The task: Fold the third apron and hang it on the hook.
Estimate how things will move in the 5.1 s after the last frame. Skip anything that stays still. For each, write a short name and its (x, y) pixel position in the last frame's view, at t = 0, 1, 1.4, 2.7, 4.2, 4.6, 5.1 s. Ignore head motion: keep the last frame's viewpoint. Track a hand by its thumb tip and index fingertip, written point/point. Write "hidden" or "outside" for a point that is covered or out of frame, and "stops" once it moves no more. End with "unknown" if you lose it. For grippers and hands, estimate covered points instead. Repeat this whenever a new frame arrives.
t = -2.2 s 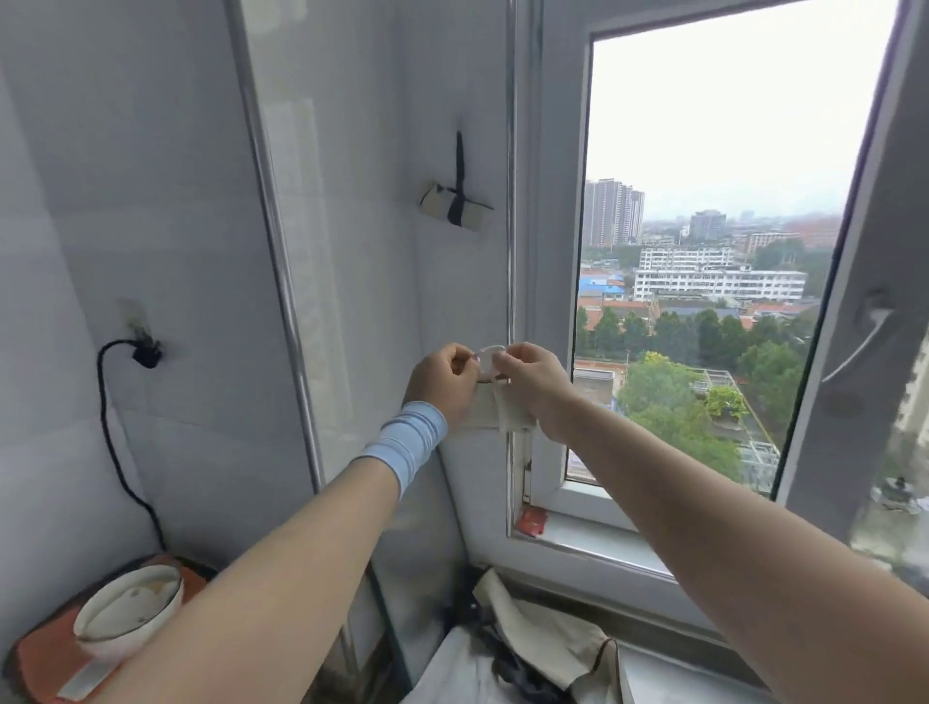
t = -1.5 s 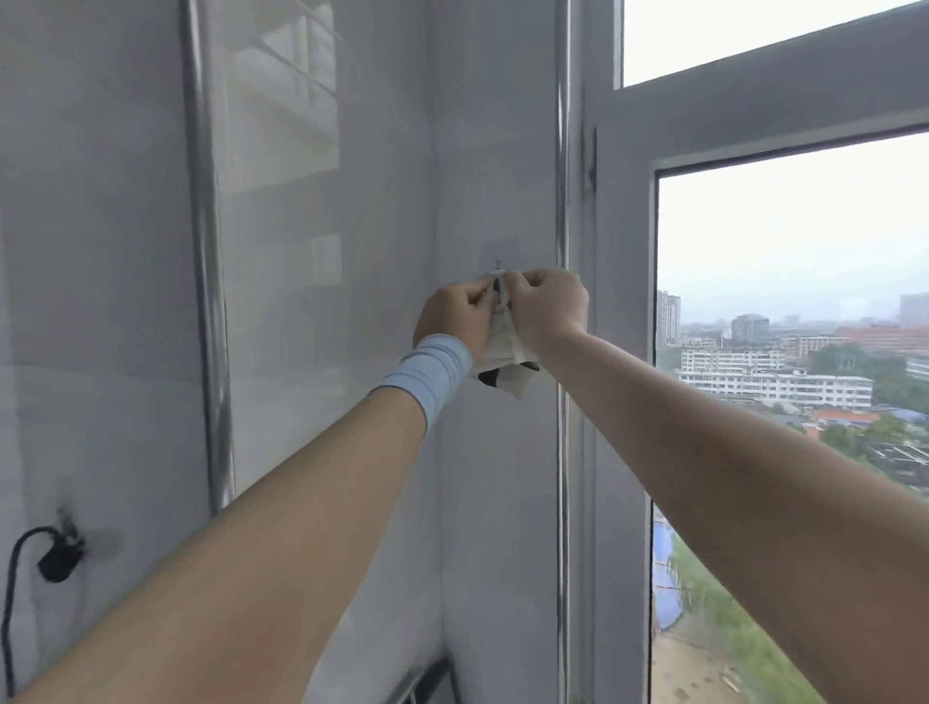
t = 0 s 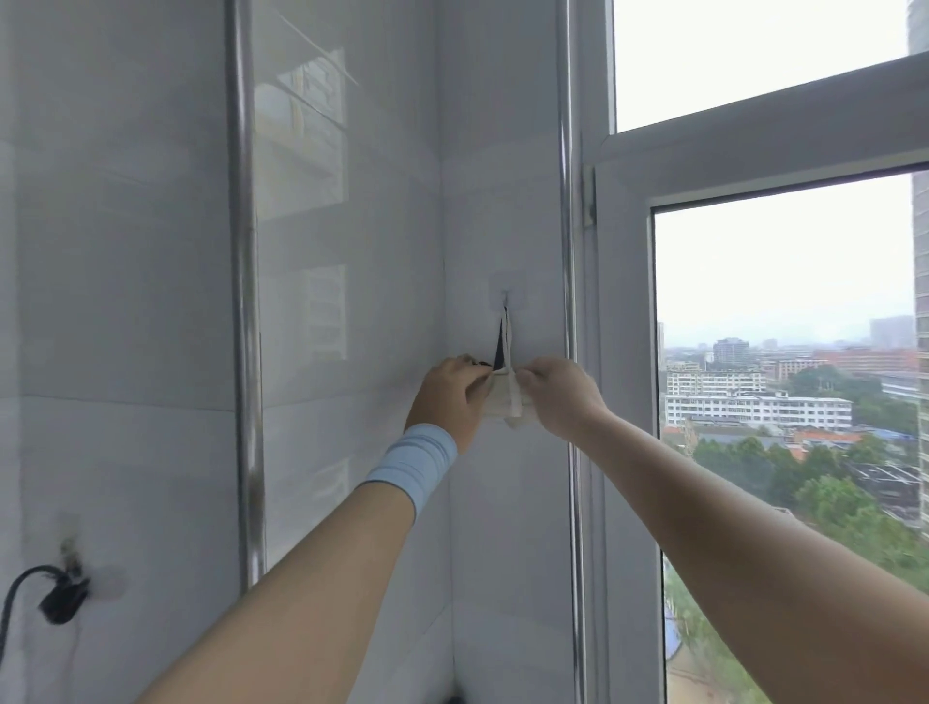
small rolled cream apron with light straps: (504, 395) (492, 417) hidden hidden hidden hidden hidden
left hand: (486, 381)/(491, 375) outside outside outside outside outside unknown
right hand: (526, 374)/(526, 395) outside outside outside outside outside unknown

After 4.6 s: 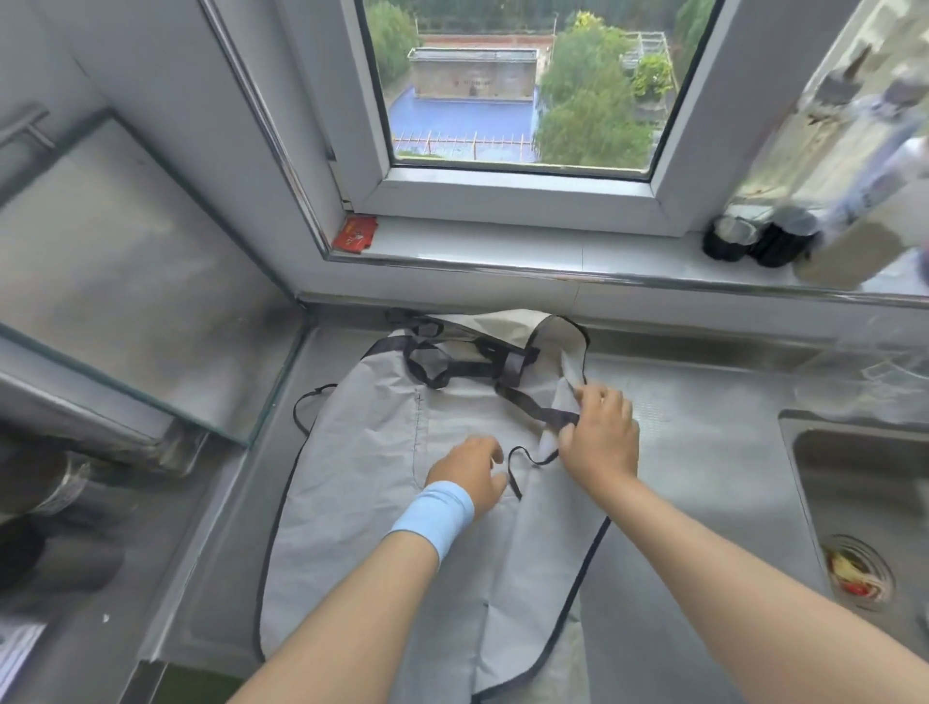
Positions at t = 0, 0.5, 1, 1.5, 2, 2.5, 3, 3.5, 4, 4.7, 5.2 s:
beige and gray apron with black straps: (443, 486) (432, 549) (413, 647) (417, 571) (490, 512) (512, 479) (487, 524) (476, 515) (456, 502) (421, 541) (384, 623)
left hand: (503, 472)/(497, 457) (541, 603)/(510, 568) (529, 562)/(509, 519) (408, 479)/(415, 461) (548, 385)/(540, 376) (519, 350)/(519, 334) (491, 509)/(482, 428) (466, 458)/(458, 409) (444, 505)/(426, 451) (356, 595)/(343, 548) (299, 642)/(297, 612)
right hand: (576, 434)/(580, 405) (587, 537)/(627, 521) (484, 507)/(482, 535) (500, 517)/(482, 505) (545, 437)/(559, 445) (581, 399)/(578, 404) (517, 491)/(507, 436) (508, 502)/(489, 440) (480, 472)/(485, 416) (452, 619)/(453, 540) (442, 659)/(435, 600)

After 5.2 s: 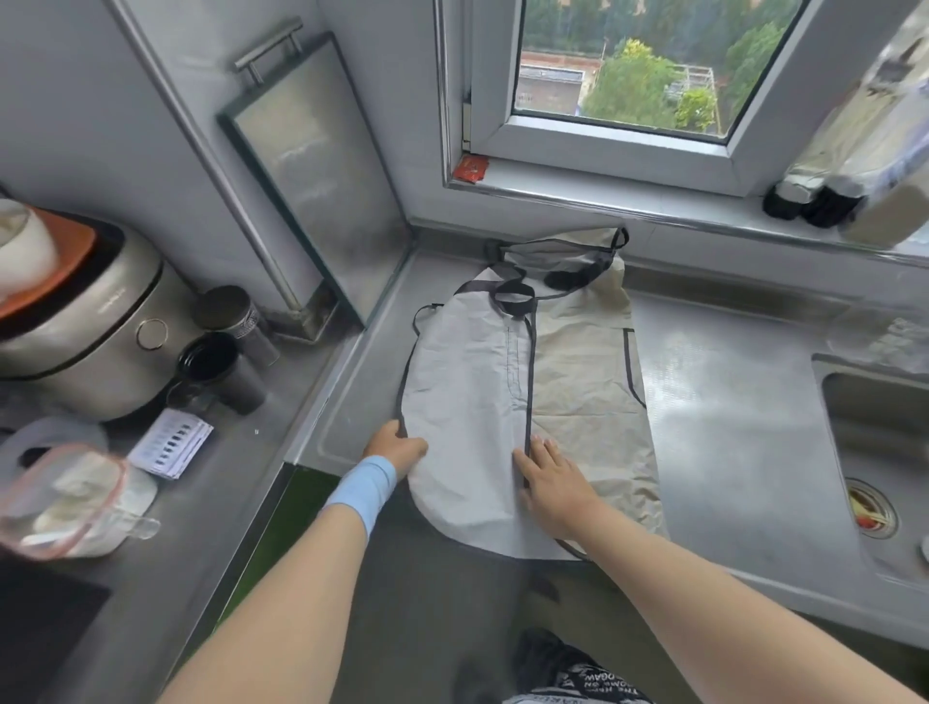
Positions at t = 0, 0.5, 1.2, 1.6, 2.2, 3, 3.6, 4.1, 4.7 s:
beige and gray apron with black straps: (523, 399) (592, 411) (604, 425) (581, 394) (581, 398) (601, 364) (586, 364) (595, 363) (592, 387)
left hand: (426, 446)/(418, 434) (609, 445)/(597, 405) (565, 395)/(561, 380) (528, 363)/(528, 333) (524, 383)/(522, 390) (620, 269)/(615, 270) (581, 309)/(588, 313) (585, 323)/(607, 293) (587, 367)/(595, 354)
right hand: (527, 485)/(519, 449) (594, 374)/(594, 397) (610, 411)/(577, 396) (538, 385)/(534, 376) (541, 385)/(528, 364) (607, 281)/(593, 299) (614, 304)/(614, 318) (618, 322)/(622, 336) (615, 362)/(616, 375)

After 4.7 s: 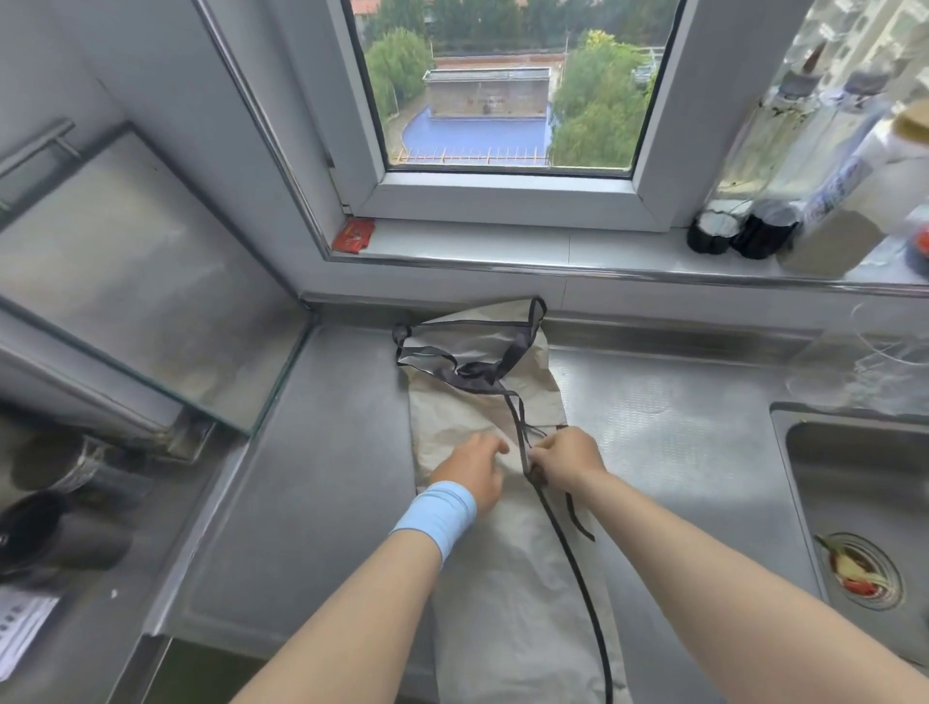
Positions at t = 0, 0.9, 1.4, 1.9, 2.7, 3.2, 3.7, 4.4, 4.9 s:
beige and gray apron with black straps: (505, 491) (514, 493) (508, 515) (505, 540) (480, 629) (508, 632) (506, 551) (497, 515) (490, 506)
left hand: (495, 470)/(506, 448) (525, 483)/(542, 470) (469, 584)/(479, 547) outside outside/(435, 682) (420, 621)/(431, 616) (458, 551)/(475, 536) (409, 450)/(411, 447) (398, 443)/(389, 432)
right hand: (532, 454)/(534, 470) (574, 469)/(560, 472) (537, 584)/(527, 523) (524, 701)/(517, 627) outside (565, 598)/(542, 586) (536, 524)/(519, 523) (427, 409)/(413, 414) (443, 364)/(416, 350)

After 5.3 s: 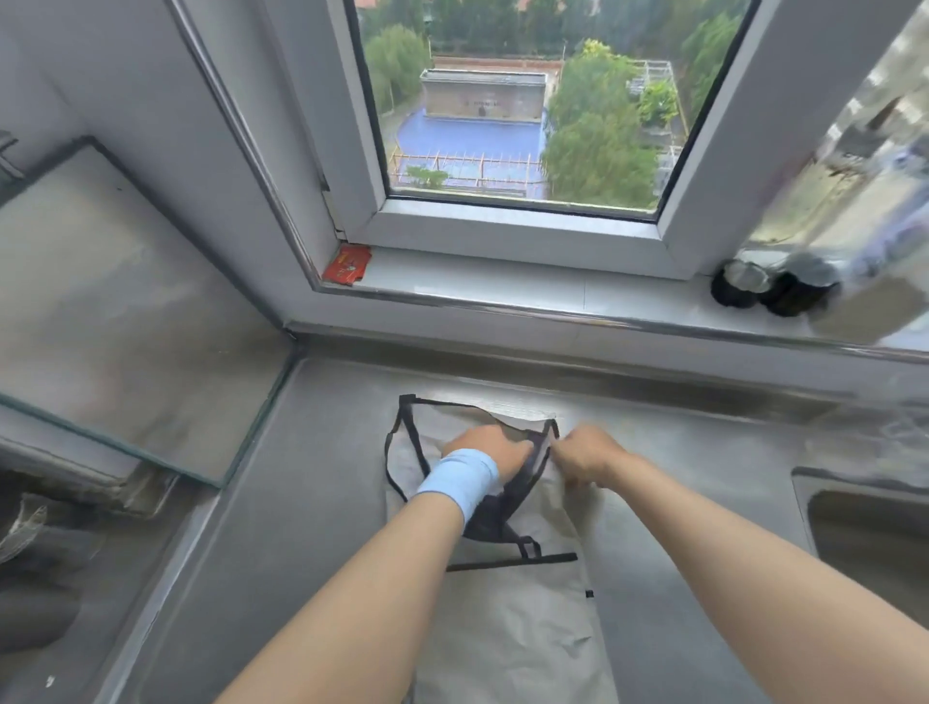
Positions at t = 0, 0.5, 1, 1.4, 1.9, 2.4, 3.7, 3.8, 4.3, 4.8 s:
beige and gray apron with black straps: (505, 573) (501, 559) (495, 535) (481, 543) (480, 539) (484, 536) (478, 523) (479, 520) (482, 537) (498, 606)
left hand: (523, 442)/(505, 450) (520, 416)/(508, 423) (484, 400)/(484, 396) (434, 421)/(446, 388) (427, 395)/(442, 393) (447, 475)/(453, 466) (356, 325)/(368, 311) (354, 324)/(346, 297) (445, 513)/(435, 460) (421, 499)/(433, 471)
right hand: (558, 445)/(567, 468) (535, 470)/(535, 442) (544, 445)/(547, 422) (471, 380)/(465, 400) (478, 443)/(466, 431) (456, 404)/(457, 410) (513, 352)/(511, 339) (507, 337)/(511, 331) (483, 493)/(486, 449) (504, 482)/(502, 453)

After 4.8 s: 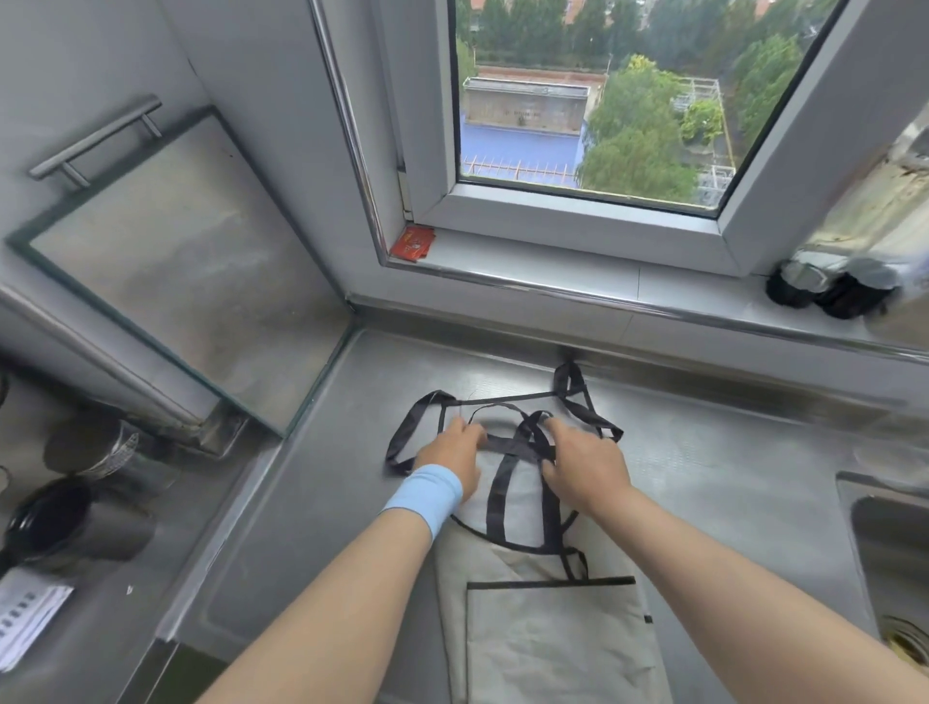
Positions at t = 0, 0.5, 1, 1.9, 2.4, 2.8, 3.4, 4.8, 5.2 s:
beige and gray apron with black straps: (537, 569) (525, 535) (522, 527) (531, 579) (524, 594) (529, 610) (539, 697) (534, 541) (526, 545)
left hand: (468, 463)/(481, 439) (426, 373)/(427, 374) (402, 379)/(420, 359) (466, 582)/(460, 575) outside/(531, 690) outside outside (532, 533)/(524, 484) (516, 568)/(500, 520)
right hand: (548, 455)/(547, 428) (555, 358)/(556, 354) (502, 403)/(489, 388) (591, 667)/(567, 606) outside/(574, 652) outside outside (574, 464)/(574, 447) (537, 537)/(547, 483)

